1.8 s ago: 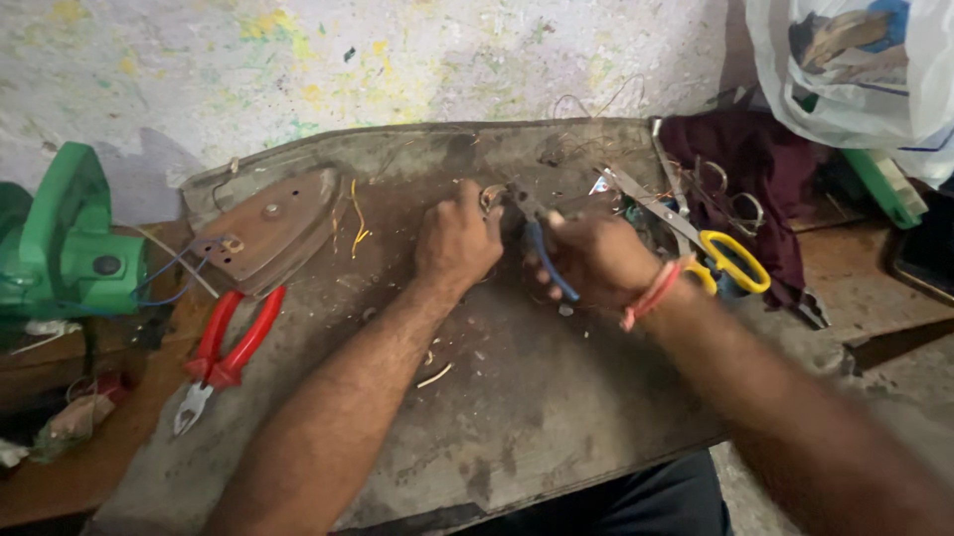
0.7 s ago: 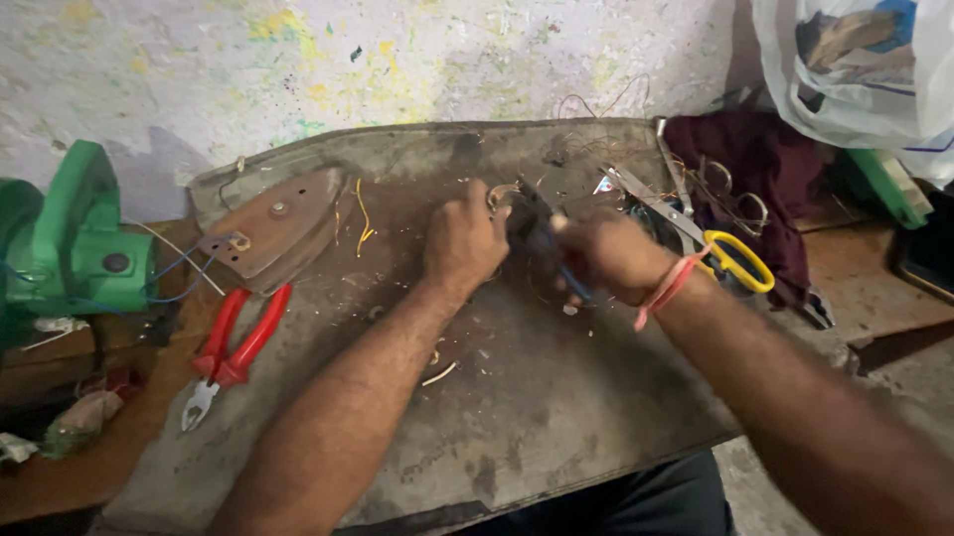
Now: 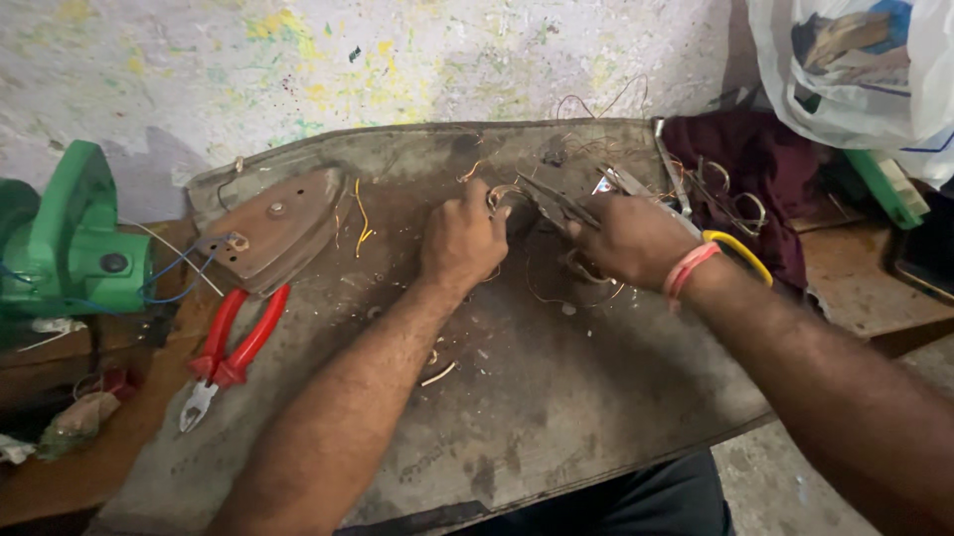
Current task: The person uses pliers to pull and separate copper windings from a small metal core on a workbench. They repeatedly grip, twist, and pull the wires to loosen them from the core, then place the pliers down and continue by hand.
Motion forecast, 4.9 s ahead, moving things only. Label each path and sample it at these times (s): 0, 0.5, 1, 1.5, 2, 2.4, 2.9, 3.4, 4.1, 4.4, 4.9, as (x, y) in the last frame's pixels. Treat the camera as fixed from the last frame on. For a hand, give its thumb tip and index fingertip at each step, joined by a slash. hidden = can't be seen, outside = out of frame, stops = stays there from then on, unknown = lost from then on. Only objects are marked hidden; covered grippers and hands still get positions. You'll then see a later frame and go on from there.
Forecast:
blue-handled long-nose pliers: (575, 214) (556, 237) (577, 235) (598, 276) (618, 266) (613, 227) (634, 206) stops
metal core with copper windings: (507, 211) (503, 209) (505, 208) (508, 198) (479, 176) (454, 169) (455, 154) (494, 203) (502, 210) (501, 214) (496, 202)
left hand: (505, 211)/(483, 195) (504, 208)/(481, 194) (499, 204)/(479, 195) (494, 193)/(476, 185) (459, 172)/(457, 175) (426, 166)/(425, 159) (437, 150)/(446, 151) (497, 196)/(485, 175) (516, 224)/(496, 189) (513, 199)/(494, 190) (489, 193)/(488, 167)
right hand: (573, 231)/(591, 230) (550, 226)/(543, 261) (571, 251)/(572, 250) (585, 320)/(602, 290) (621, 301)/(630, 280) (629, 254)/(650, 247) (537, 199)/(539, 186) (524, 157)/(515, 168) (516, 161)/(515, 160) (528, 146)/(520, 157) (524, 197)/(519, 171)

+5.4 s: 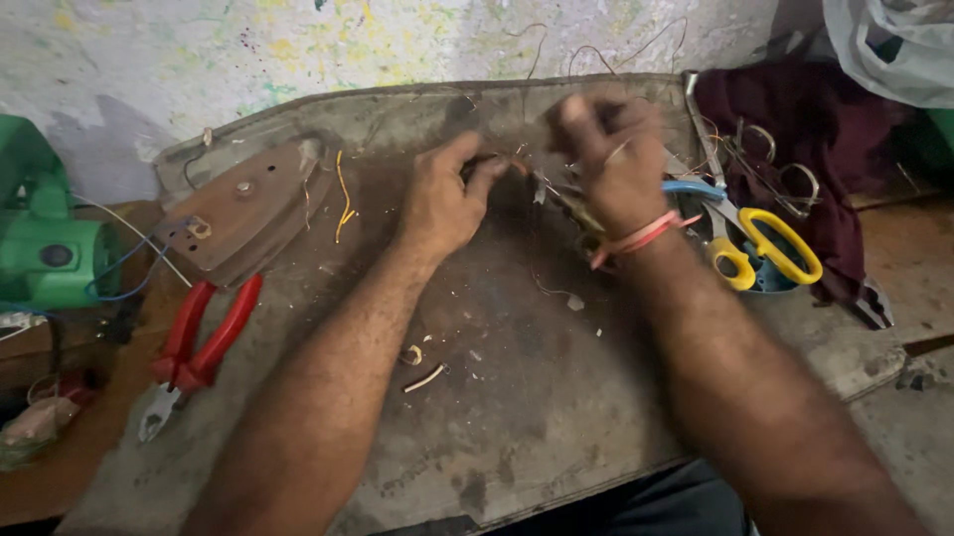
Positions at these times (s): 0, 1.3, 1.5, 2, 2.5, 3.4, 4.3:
left hand: (499, 162)/(495, 152) (506, 160)/(508, 165) (514, 170)/(509, 169) (498, 171)/(492, 156) (490, 169)/(484, 166) (496, 159)/(472, 153) (482, 159)/(465, 123)
right hand: (564, 103)/(554, 120) (522, 164)/(527, 157) (524, 148)/(525, 148) (536, 128)/(529, 118) (534, 100)/(520, 117) (479, 239)/(461, 230) (558, 115)/(560, 122)

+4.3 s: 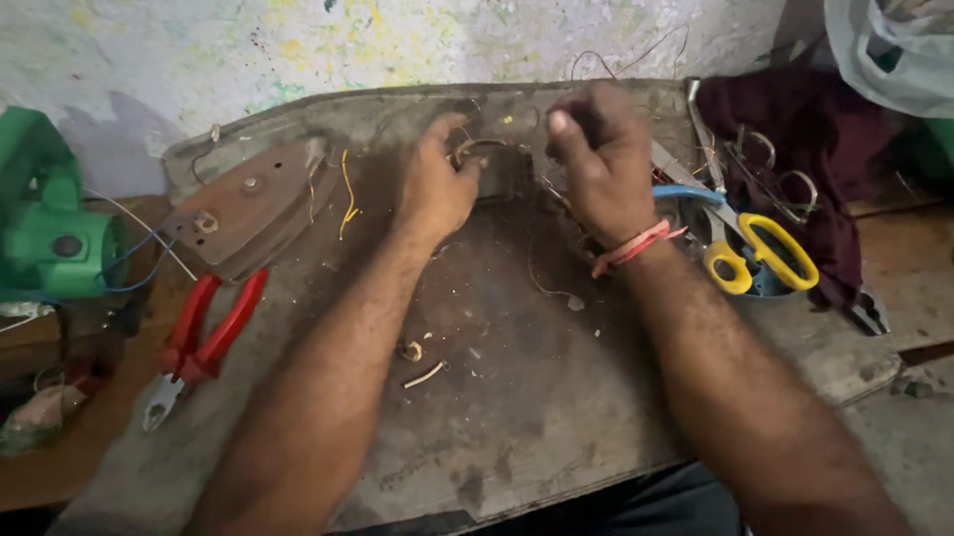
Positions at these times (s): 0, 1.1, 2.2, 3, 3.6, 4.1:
blue-handled long-nose pliers: (665, 195) (665, 195) (674, 171) (636, 147) (564, 184) (547, 198)
metal core with copper windings: (493, 170) (479, 177) (473, 174) stops
left hand: (481, 160)/(466, 124) (475, 162)/(469, 125) (475, 170)/(450, 132) (466, 159)/(444, 143) (471, 160)/(447, 124) (472, 155)/(458, 134)
right hand: (556, 117)/(558, 124) (586, 101)/(605, 61) (657, 164)/(678, 153) (616, 210)/(628, 170) (566, 216)/(571, 198) (534, 211)/(553, 208)

